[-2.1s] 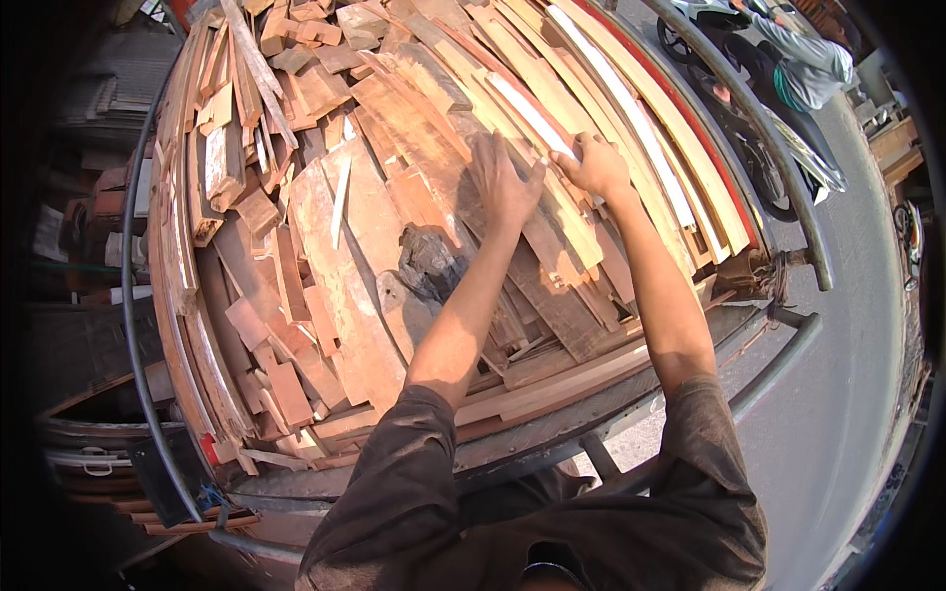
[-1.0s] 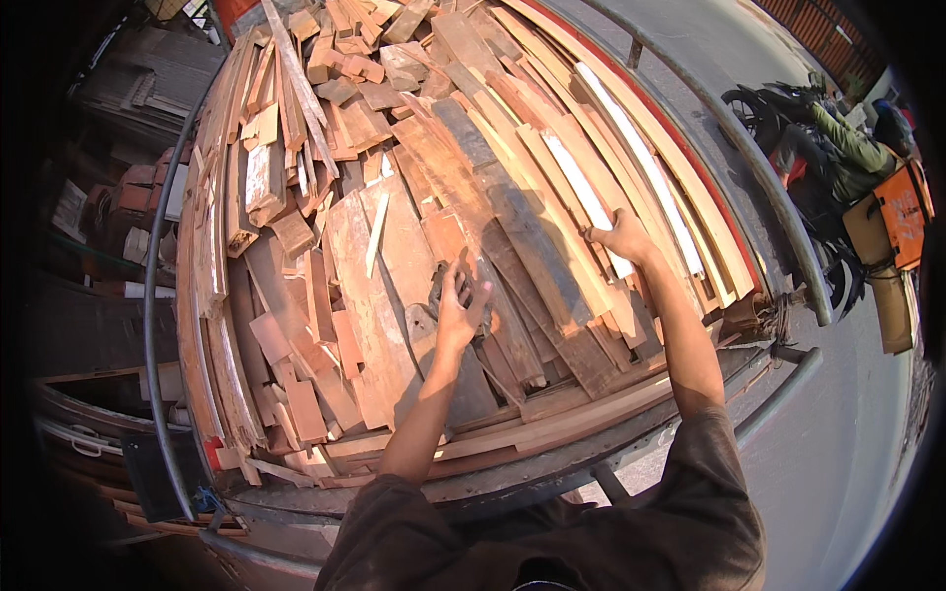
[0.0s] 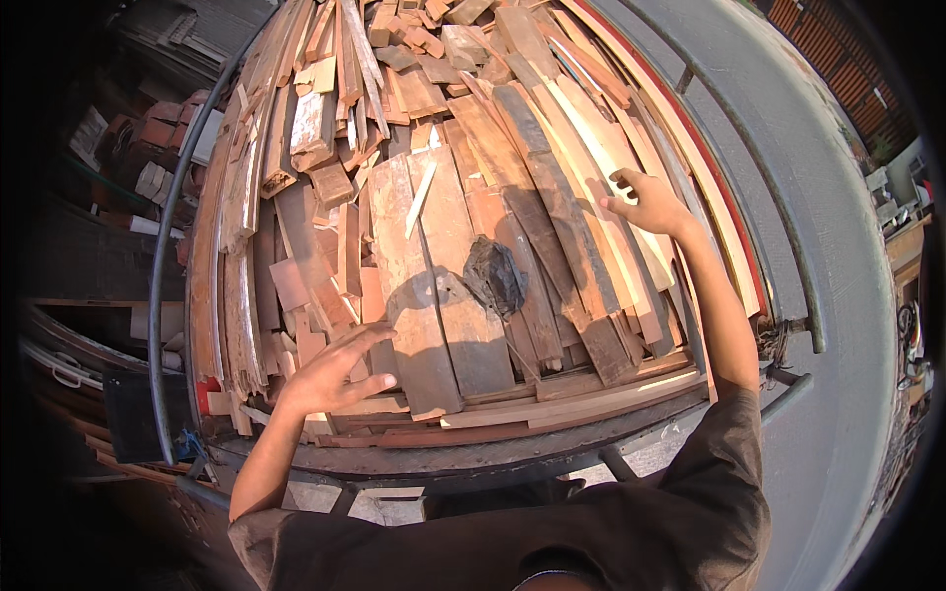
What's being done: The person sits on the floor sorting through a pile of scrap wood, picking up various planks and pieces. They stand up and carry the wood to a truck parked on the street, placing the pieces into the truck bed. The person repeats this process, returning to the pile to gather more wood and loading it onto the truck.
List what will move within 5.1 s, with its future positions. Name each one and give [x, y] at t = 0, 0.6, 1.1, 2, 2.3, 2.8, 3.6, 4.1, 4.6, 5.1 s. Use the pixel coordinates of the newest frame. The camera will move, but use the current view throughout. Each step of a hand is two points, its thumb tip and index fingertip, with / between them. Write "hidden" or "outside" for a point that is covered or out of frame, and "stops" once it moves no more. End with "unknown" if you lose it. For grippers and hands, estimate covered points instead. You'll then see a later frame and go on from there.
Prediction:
long weathered gray-brown plank: [559, 197] [559, 197] [559, 197] [563, 196] [588, 195] [611, 208] [550, 201] hidden hidden hidden
left hand: [389, 384]/[383, 335] [227, 552]/[191, 520] [369, 570]/[372, 567] [295, 571]/[283, 563] [350, 524]/[324, 508] [369, 505]/[337, 489] [392, 500]/[383, 505] [468, 531]/[439, 515] [287, 580]/[276, 566] outside
right hand: [602, 203]/[615, 179] [518, 284]/[545, 206] [355, 443]/[365, 420] [591, 281]/[624, 265] [611, 256]/[619, 258] [652, 270]/[656, 264] [543, 155]/[546, 118] [167, 483]/[138, 449] [156, 581]/[147, 567] [237, 577]/[240, 567]

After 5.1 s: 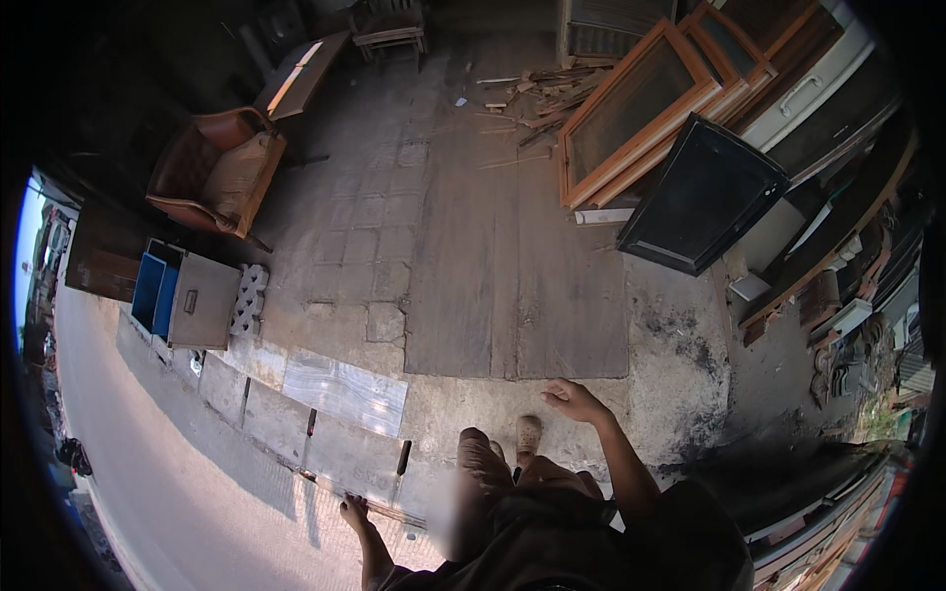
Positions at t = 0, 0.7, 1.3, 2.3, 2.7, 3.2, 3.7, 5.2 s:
left hand: [344, 489]/[353, 491] [351, 243]/[354, 250] [395, 118]/[393, 131] [491, 14]/[489, 20] [528, 5]/[526, 10] [565, 53]/[562, 57] [562, 77]/[561, 79] [599, 78]/[590, 85]
right hand: [541, 396]/[548, 386] [558, 246]/[567, 262] [538, 106]/[541, 117] [538, 79]/[535, 89] [566, 54]/[568, 64] [606, 92]/[612, 97] [622, 91]/[627, 93] [607, 94]/[608, 113]

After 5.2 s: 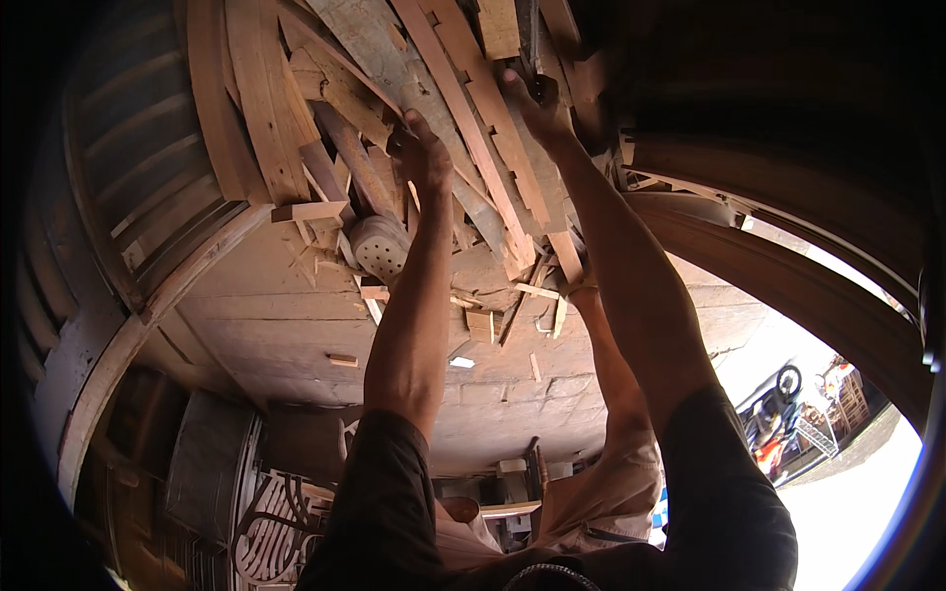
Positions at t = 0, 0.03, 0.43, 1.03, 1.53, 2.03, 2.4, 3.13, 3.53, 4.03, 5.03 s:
bundle of mixed planks with yellow block: [451, 111] [451, 115] [450, 113] [429, 107] [407, 123] [393, 111] [399, 135] [630, 589] hidden hidden [788, 557]
left hand: [410, 109]/[391, 119] [406, 109]/[393, 118] [433, 116]/[428, 111] [437, 124]/[429, 114] [363, 158]/[378, 142] [383, 182]/[397, 163] [397, 216]/[441, 236] outside unknown
right hand: [500, 81]/[537, 75] [496, 83]/[532, 75] [455, 132]/[499, 99] [496, 85]/[492, 78] [466, 122]/[460, 112] [443, 183]/[459, 143] [434, 229]/[502, 182] outside/[742, 485] unknown

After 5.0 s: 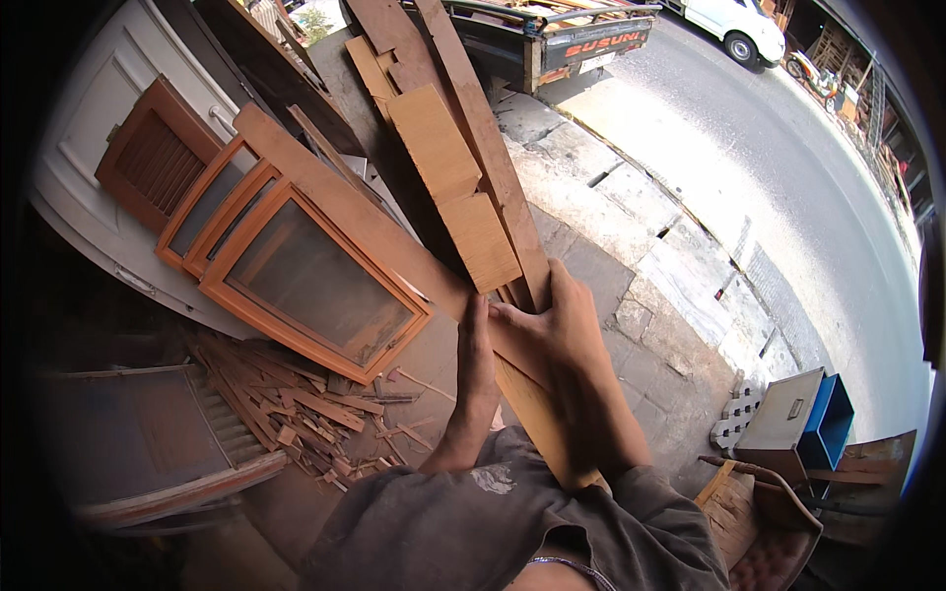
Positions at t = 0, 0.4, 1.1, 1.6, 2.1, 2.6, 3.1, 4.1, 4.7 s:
bundle of mixed planks with yellow block: [476, 244] [612, 135] [668, 35] [649, 7] outside outside outside outside outside
left hand: [477, 295]/[500, 288] [603, 161]/[618, 178] [665, 43]/[675, 57] [649, 14]/[657, 23] outside/[644, 2] outside outside [590, 0]/[585, 6] [609, 8]/[606, 8]
right hand: [498, 309]/[538, 279] [621, 171]/[640, 168] [670, 53]/[681, 59] [654, 20]/[662, 24] outside/[647, 2] outside outside outside outside/[591, 1]

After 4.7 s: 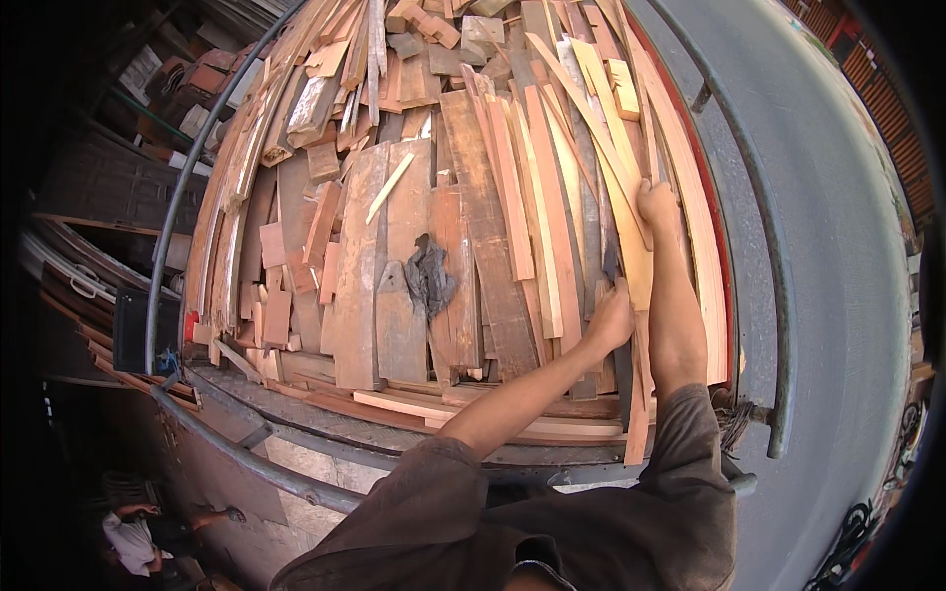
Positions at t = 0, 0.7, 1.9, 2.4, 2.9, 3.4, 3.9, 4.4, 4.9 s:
bundle of mixed planks with yellow block: [621, 192] [622, 191] [630, 194] [607, 176] hidden hidden hidden hidden hidden
left hand: [623, 300]/[615, 288] [457, 352]/[459, 309] [319, 458]/[303, 437] [328, 463]/[308, 440] [318, 531]/[302, 511] [227, 495]/[226, 495] [252, 502]/[254, 509] [199, 539]/[206, 541] [188, 513]/[191, 513]
right hand: [636, 178]/[654, 190] [615, 190]/[641, 178] [641, 204]/[667, 188] [616, 222]/[652, 202] [202, 337]/[195, 302] [105, 403]/[98, 387] [117, 459]/[115, 457] [165, 478]/[170, 471] [163, 468]/[166, 461]

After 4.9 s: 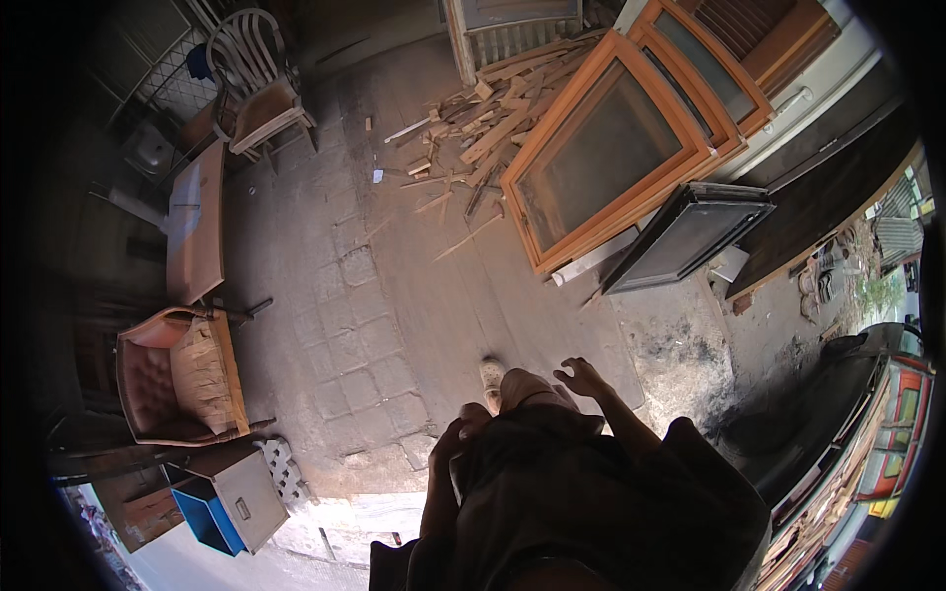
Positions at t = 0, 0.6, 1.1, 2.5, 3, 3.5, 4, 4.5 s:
left hand: [464, 422]/[455, 411] [353, 254]/[355, 265] [395, 104]/[393, 111] [518, 57]/[514, 64] [519, 59]/[516, 65] [519, 61]/[517, 68] [510, 59]/[505, 67] [485, 60]/[485, 61]
right hand: [558, 374]/[566, 366] [517, 261]/[529, 276] [489, 156]/[496, 174] [524, 71]/[532, 87] [518, 60]/[516, 73] [519, 58]/[521, 72] [508, 60]/[518, 71] [507, 50]/[505, 71]

